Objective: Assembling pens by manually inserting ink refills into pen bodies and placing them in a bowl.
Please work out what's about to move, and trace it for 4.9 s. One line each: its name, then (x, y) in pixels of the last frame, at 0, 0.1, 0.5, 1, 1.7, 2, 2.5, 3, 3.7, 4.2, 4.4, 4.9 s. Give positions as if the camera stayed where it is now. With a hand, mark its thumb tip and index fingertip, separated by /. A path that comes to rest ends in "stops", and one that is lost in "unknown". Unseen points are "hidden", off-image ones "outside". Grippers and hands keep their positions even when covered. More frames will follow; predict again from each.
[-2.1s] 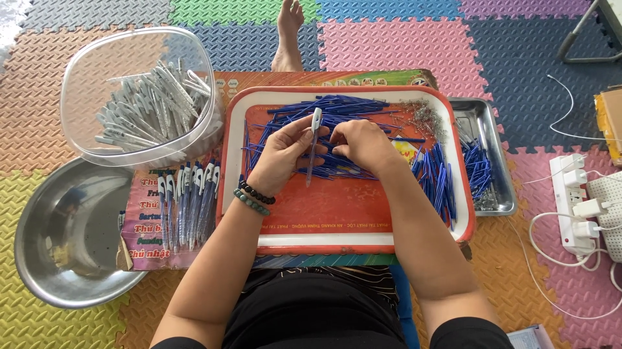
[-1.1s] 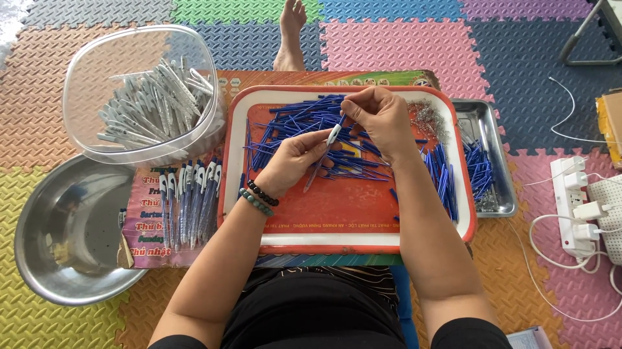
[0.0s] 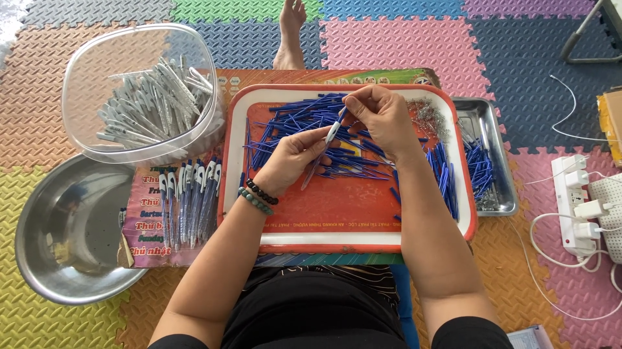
clear pen body with white clip: (322, 154) (322, 154) (322, 155) (321, 155) (321, 157) (322, 157) (322, 158) (323, 153) (174, 193) (172, 202) (166, 204) (166, 204)
left hand: (321, 144)/(331, 126) (321, 144)/(331, 127) (321, 143)/(330, 127) (320, 142)/(329, 126) (320, 145)/(330, 128) (322, 145)/(331, 129) (323, 146)/(332, 129) (325, 142)/(333, 125) (169, 187)/(163, 172) (165, 191)/(161, 179) (143, 190)/(139, 185) (124, 156)/(120, 160)
right hand: (346, 98)/(349, 101) (346, 98)/(347, 101) (343, 103)/(344, 110) (337, 112)/(340, 118) (337, 116)/(342, 122) (338, 114)/(337, 119) (340, 114)/(344, 121) (352, 98)/(354, 105) (394, 116)/(395, 113) (394, 114)/(393, 113) (397, 110)/(399, 112) (396, 94)/(398, 95)

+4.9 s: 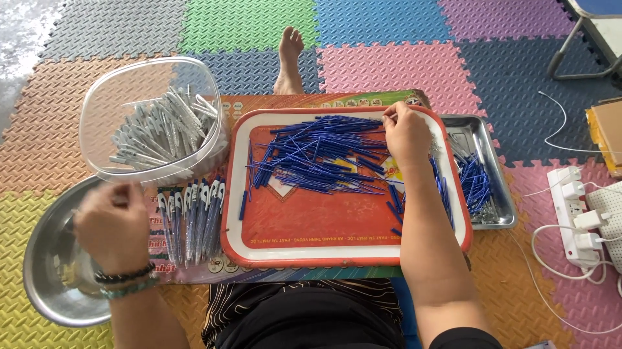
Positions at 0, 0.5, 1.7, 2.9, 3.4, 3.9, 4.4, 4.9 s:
clear pen body with white clip: hidden hidden (329, 133) (317, 164) (302, 153) (284, 145) (302, 157) (317, 174)
thin blue ink refill: hidden hidden hidden hidden hidden hidden (337, 125) (342, 109)
left hand: (129, 183)/(125, 187) (191, 147)/(183, 137) (295, 156)/(299, 146) (319, 161)/(323, 144) (303, 147)/(305, 132) (284, 136)/(282, 121) (303, 150)/(303, 136) (318, 172)/(324, 158)
right hand: (386, 117)/(389, 118) (377, 120)/(379, 121) (362, 104)/(364, 100) (329, 126)/(334, 123) (324, 133)/(323, 132) (310, 148)/(306, 150) (326, 133)/(329, 119) (332, 125)/(360, 80)

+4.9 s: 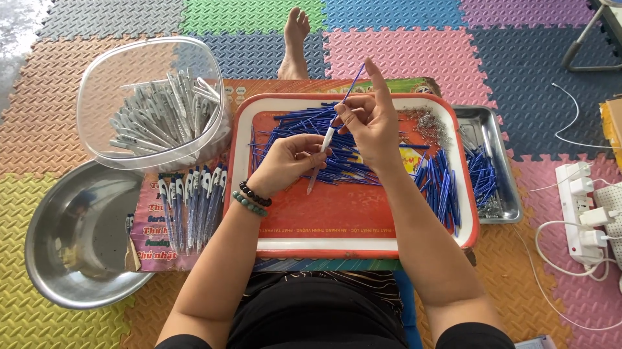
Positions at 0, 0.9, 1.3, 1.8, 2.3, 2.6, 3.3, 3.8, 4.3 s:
clear pen body with white clip: (321, 160) (321, 159) (319, 157) (308, 142) (307, 143) (306, 141) (309, 148) (314, 152) (316, 155)
thin blue ink refill: (349, 91) (329, 134) (319, 157) hidden hidden hidden hidden hidden hidden
blue pen plunger: hidden hidden hidden hidden hidden (320, 130) (321, 130) (332, 115) (337, 119)
left hand: (322, 158)/(328, 143) (323, 158)/(325, 139) (321, 152)/(325, 135) (310, 134)/(310, 117) (306, 133)/(308, 117) (305, 132)/(303, 114) (313, 139)/(307, 121) (316, 144)/(316, 125) (319, 150)/(323, 131)
right hand: (338, 109)/(369, 60) (333, 113)/(340, 96) (331, 113)/(336, 108) (336, 138)/(336, 135) (336, 131)/(337, 128) (323, 133)/(324, 129) (318, 134)/(323, 125) (341, 102)/(343, 98) (347, 100)/(349, 98)

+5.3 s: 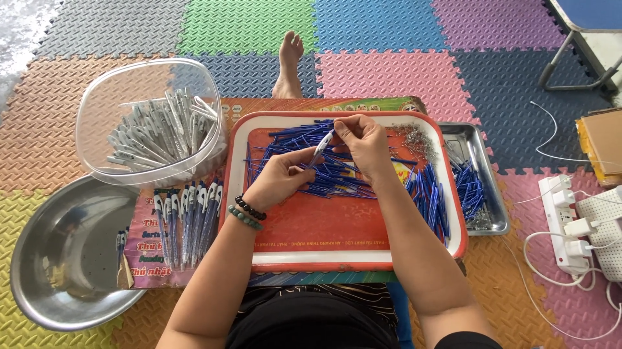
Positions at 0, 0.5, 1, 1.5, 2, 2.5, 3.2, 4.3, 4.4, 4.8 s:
clear pen body with white clip: (313, 163) (314, 162) (315, 162) (315, 163) (316, 164) (317, 163) (232, 141) (165, 229) stops
left hand: (312, 173)/(316, 149) (311, 174)/(317, 151) (312, 174)/(317, 153) (310, 174)/(315, 153) (311, 176)/(318, 155) (313, 172)/(317, 155) (232, 152)/(228, 139) (110, 173)/(101, 176) (120, 132)/(120, 123) (189, 116)/(170, 112)
right hand: (338, 122)/(338, 122) (335, 122)/(335, 124) (334, 125)/(333, 128) (333, 128)/(335, 134) (335, 131)/(333, 131) (340, 129)/(337, 128) (390, 141)/(391, 142) (382, 133)/(381, 125) (380, 133)/(379, 125) (377, 132)/(376, 124)

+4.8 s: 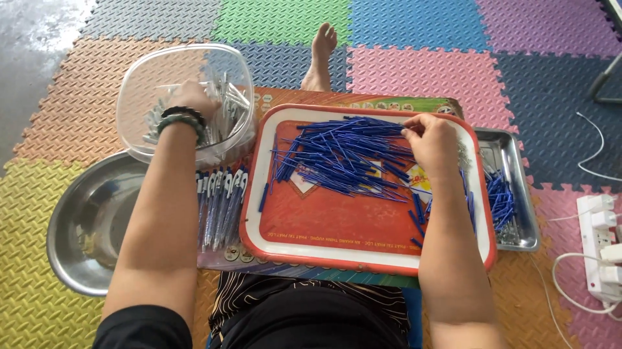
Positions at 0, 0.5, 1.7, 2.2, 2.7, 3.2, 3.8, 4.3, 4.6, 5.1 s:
clear pen body with white clip: hidden (189, 15) (346, 169) (330, 153) (343, 176) (344, 176) (337, 164) (336, 165) (336, 165) (343, 174)
thin blue ink refill: hidden hidden hidden hidden (387, 111) (363, 130) (337, 171) hidden hidden hidden
blue pen plunger: hidden hidden hidden hidden hidden hidden hidden hidden (361, 137) (370, 129)
left hand: (218, 106)/(200, 102) (196, 17)/outside (352, 161)/(351, 133) (331, 140)/(325, 113) (349, 165)/(352, 139) (350, 166)/(352, 140) (341, 154)/(340, 125) (340, 154)/(338, 125) (342, 154)/(340, 128) (349, 165)/(352, 138)
right hand: (406, 133)/(406, 125) (399, 132)/(398, 119) (358, 134)/(360, 134) (346, 160)/(344, 150) (390, 112)/(394, 100) (363, 134)/(382, 94) (361, 155)/(360, 154) (357, 174)/(356, 169) (361, 143)/(358, 135) (372, 118)/(382, 112)

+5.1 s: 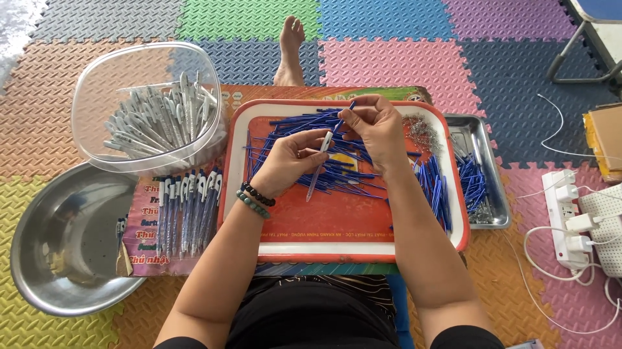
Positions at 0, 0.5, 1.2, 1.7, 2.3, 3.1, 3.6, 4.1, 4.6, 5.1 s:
blue pen plunger: (343, 119) (339, 122) (336, 128) (335, 132) hidden hidden hidden hidden hidden hidden
left hand: (324, 156)/(326, 129) (325, 161)/(326, 136) (324, 159)/(327, 137) (324, 158)/(328, 136) (324, 155)/(328, 138) (322, 150)/(326, 138) (324, 153)/(328, 142) (322, 152)/(327, 142) (323, 156)/(329, 144) (319, 145)/(324, 127)
right hand: (344, 109)/(354, 102) (332, 120)/(347, 108) (338, 117)/(342, 119) (335, 122)/(337, 126) (336, 125)/(341, 133) (333, 129)/(334, 136) (335, 132)/(340, 138) (334, 130)/(334, 132) (335, 133)/(342, 136) (374, 102)/(374, 107)

